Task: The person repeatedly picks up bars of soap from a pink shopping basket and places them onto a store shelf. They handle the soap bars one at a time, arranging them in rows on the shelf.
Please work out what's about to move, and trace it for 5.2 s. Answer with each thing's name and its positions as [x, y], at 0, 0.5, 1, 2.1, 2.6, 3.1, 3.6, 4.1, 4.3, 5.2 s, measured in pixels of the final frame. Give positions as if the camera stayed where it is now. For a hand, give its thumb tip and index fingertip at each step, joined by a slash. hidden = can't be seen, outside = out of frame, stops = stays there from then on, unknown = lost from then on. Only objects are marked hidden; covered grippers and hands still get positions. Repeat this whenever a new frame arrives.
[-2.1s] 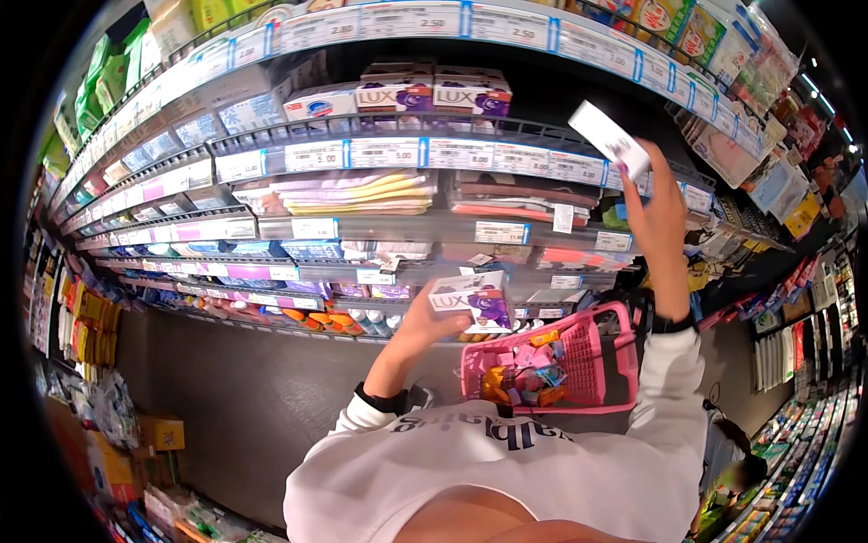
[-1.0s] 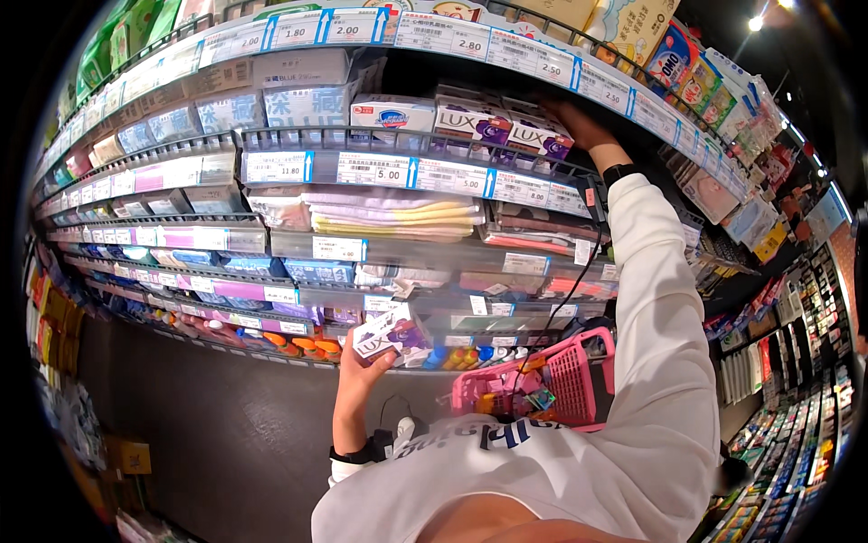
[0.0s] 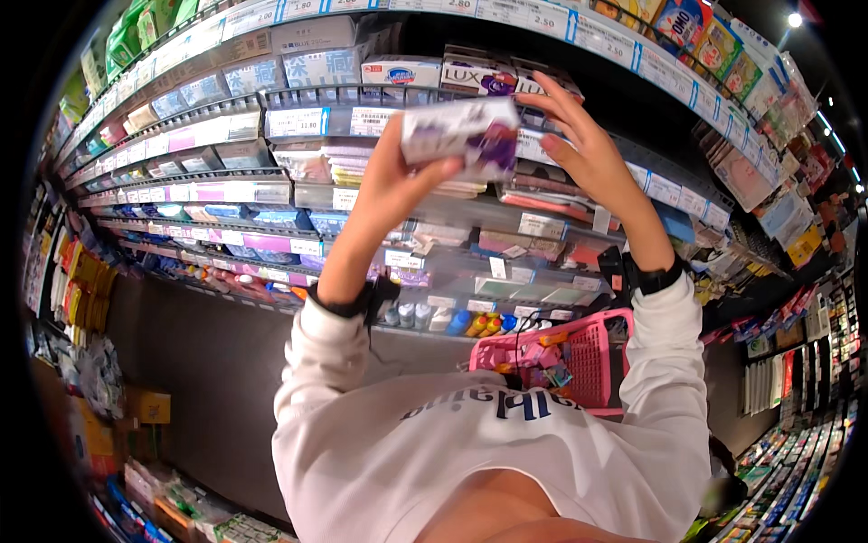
white and purple LUX soap box: [460, 138] [489, 43] [484, 40] hidden hidden hidden hidden hidden hidden hidden
white and purple LUX soap box: hidden hidden hidden hidden hidden hidden [537, 354] [543, 354] [531, 350] [551, 371]
left hand: [456, 165]/[438, 121] [477, 46]/[464, 31] [477, 67]/[448, 52] [480, 347]/[482, 335] [525, 354]/[530, 347] [524, 357]/[521, 357] [536, 358]/[534, 350] [511, 348]/[509, 348] [518, 349]/[515, 351] [527, 355]/[524, 351]
right hand: [539, 132]/[541, 81] [505, 61]/[512, 36] [507, 57]/[510, 32] [568, 399]/[571, 394] [552, 383]/[554, 382] [547, 365]/[547, 368] [535, 366]/[533, 364] [539, 356]/[538, 356] [528, 353]/[526, 353] [553, 375]/[543, 378]

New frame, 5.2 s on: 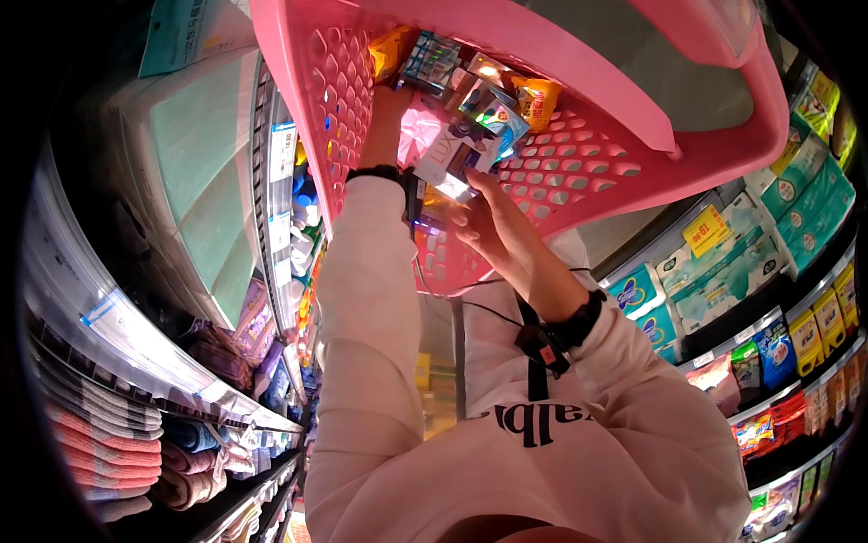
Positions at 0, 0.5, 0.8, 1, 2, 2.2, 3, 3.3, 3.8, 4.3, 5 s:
white and purple LUX soap box: [457, 153] [502, 198] [491, 204] [496, 207] [500, 245] [495, 296] outside [394, 536] outside hidden outside
white and purple LUX soap box: hidden hidden hidden hidden [388, 164] [386, 250] outside outside outside outside outside
left hand: [414, 81]/[405, 73] [420, 74]/[397, 83] [420, 63]/[396, 77] [416, 60]/[391, 77] [372, 198]/[360, 178] [357, 300]/[364, 257] [368, 536]/[314, 539] [372, 537]/[323, 539] outside outside outside/[298, 536]
right hand: [470, 171]/[462, 186] [513, 238]/[530, 219] [505, 240]/[524, 220] [512, 238]/[531, 222] [515, 287]/[509, 230] [501, 338]/[487, 276] outside/[375, 538] [375, 539]/[370, 516] outside unknown

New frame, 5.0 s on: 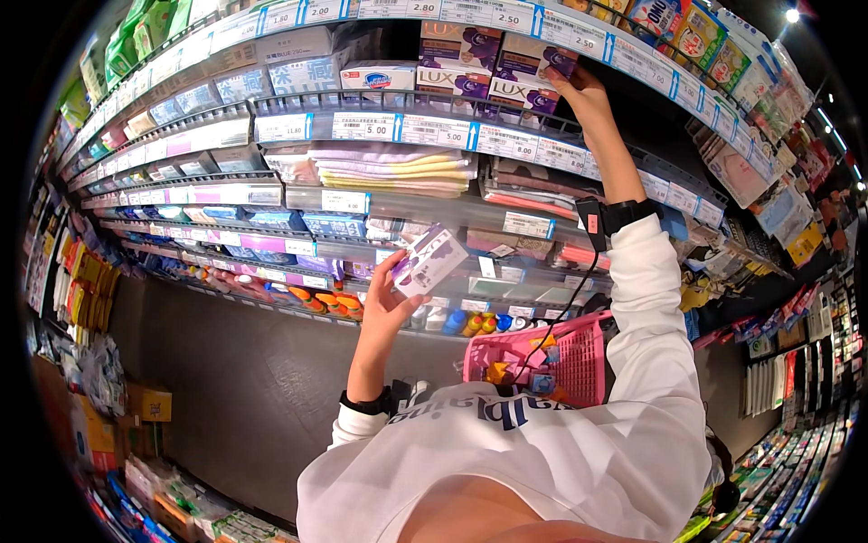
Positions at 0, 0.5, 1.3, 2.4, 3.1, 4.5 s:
white and purple LUX soap box: [429, 261] [441, 259] [619, 187] [633, 107] [554, 78] hidden
left hand: [420, 300]/[405, 253] [429, 297]/[413, 246] [535, 182]/[544, 130] [450, 170]/[461, 153] [485, 160]/[503, 136] [403, 32]/[400, 28]
right hand: [550, 75]/[552, 63] [578, 88]/[585, 73] [644, 196]/[646, 156] [644, 129]/[652, 109] [557, 52]/[554, 52] [551, 49]/[533, 65]

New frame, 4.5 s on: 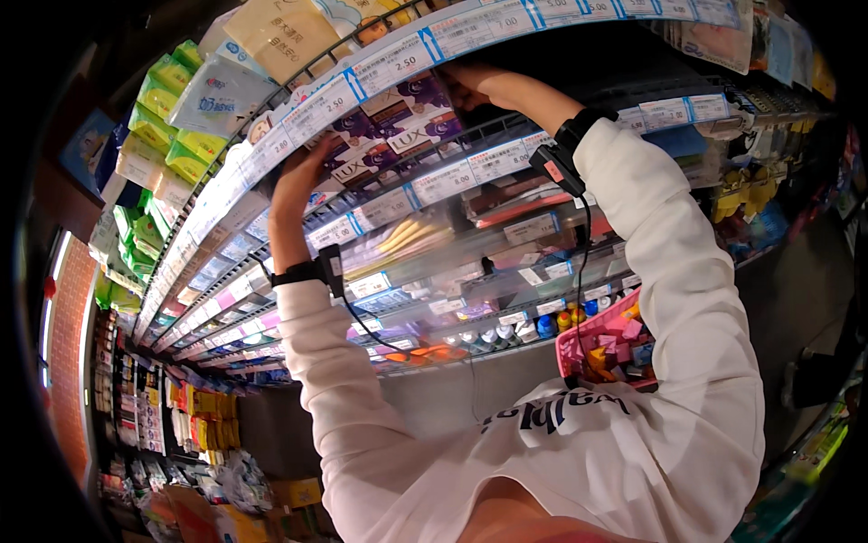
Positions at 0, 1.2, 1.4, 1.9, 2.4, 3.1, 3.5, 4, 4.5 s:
left hand: [309, 146]/[310, 137] [366, 107]/[367, 98] [379, 105]/[381, 100] [347, 84]/[348, 79] [314, 101]/[313, 91] [302, 111]/[331, 106] [330, 152]/[323, 114] [344, 168]/[337, 132] [348, 168]/[343, 129]
right hand: [425, 66]/[426, 90] [501, 59]/[495, 44] [508, 57]/[507, 35] [515, 53]/[518, 36] [500, 54]/[503, 37] [471, 29]/[460, 32] [460, 75]/[457, 50] [448, 93]/[451, 64] [451, 112]/[450, 74]

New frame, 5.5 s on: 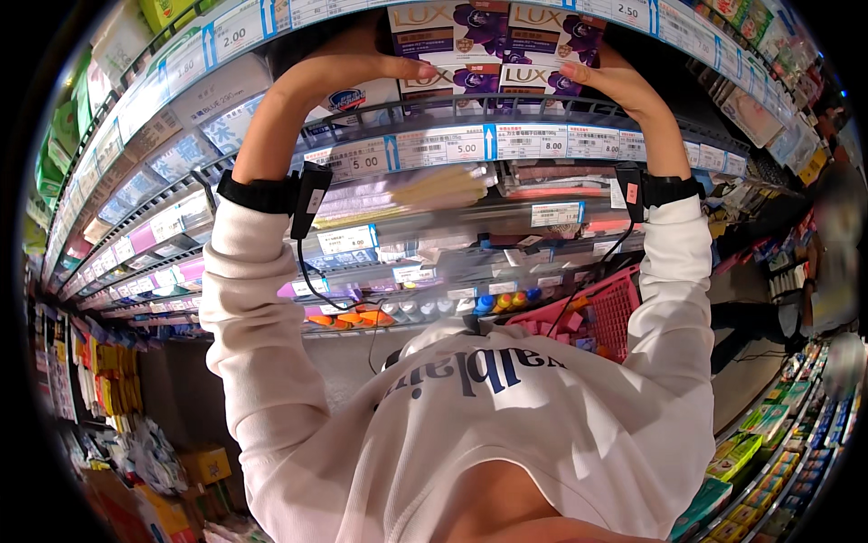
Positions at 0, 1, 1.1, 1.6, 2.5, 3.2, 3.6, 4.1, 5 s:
left hand: [426, 76]/[404, 26] [428, 79]/[408, 26] [429, 76]/[406, 26] [405, 47]/[383, 12] [495, 134]/[518, 83] [518, 143]/[537, 78] [478, 205]/[517, 171] [453, 287]/[474, 282] [519, 359]/[522, 356]
right hand: [565, 73]/[568, 40] [562, 76]/[558, 36] [562, 77]/[553, 37] [602, 68]/[586, 45] [548, 21]/[536, 23] [552, 26]/[537, 24] [560, 24]/[552, 20] [639, 292]/[648, 289] [582, 397]/[590, 386]

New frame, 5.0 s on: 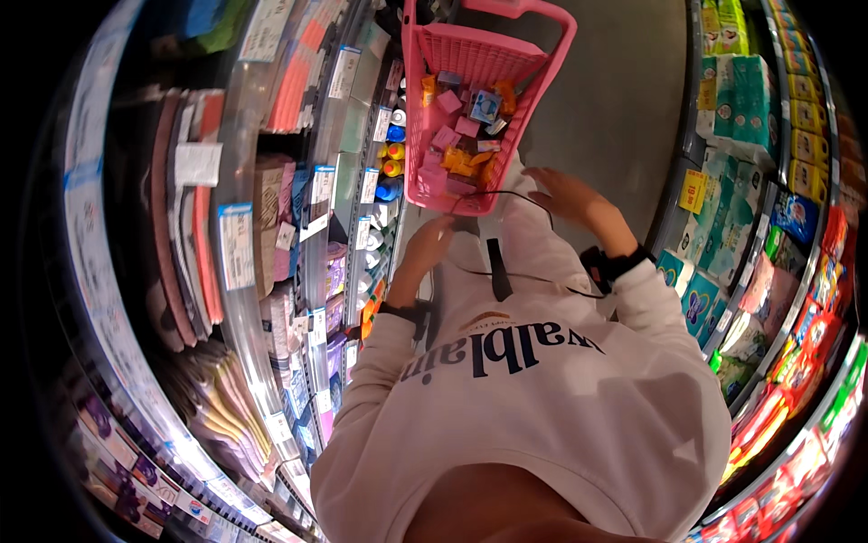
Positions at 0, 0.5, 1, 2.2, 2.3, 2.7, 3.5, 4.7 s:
light blue soap box: [486, 106] [486, 106] [484, 114] [490, 124] [498, 134] [502, 131] [484, 132] [484, 151]
left hand: [449, 230]/[448, 219] [460, 157]/[468, 165] [461, 126]/[478, 123] [487, 138]/[480, 133] [489, 140]/[479, 133] [491, 134]/[482, 122] [494, 142]/[460, 117] [476, 175]/[472, 162]
right hand: [533, 193]/[527, 170] [477, 91]/[479, 95] [473, 100]/[473, 91] [474, 114]/[469, 107] [481, 123]/[482, 116] [483, 116]/[482, 88] [480, 120]/[461, 100] [479, 143]/[481, 147]

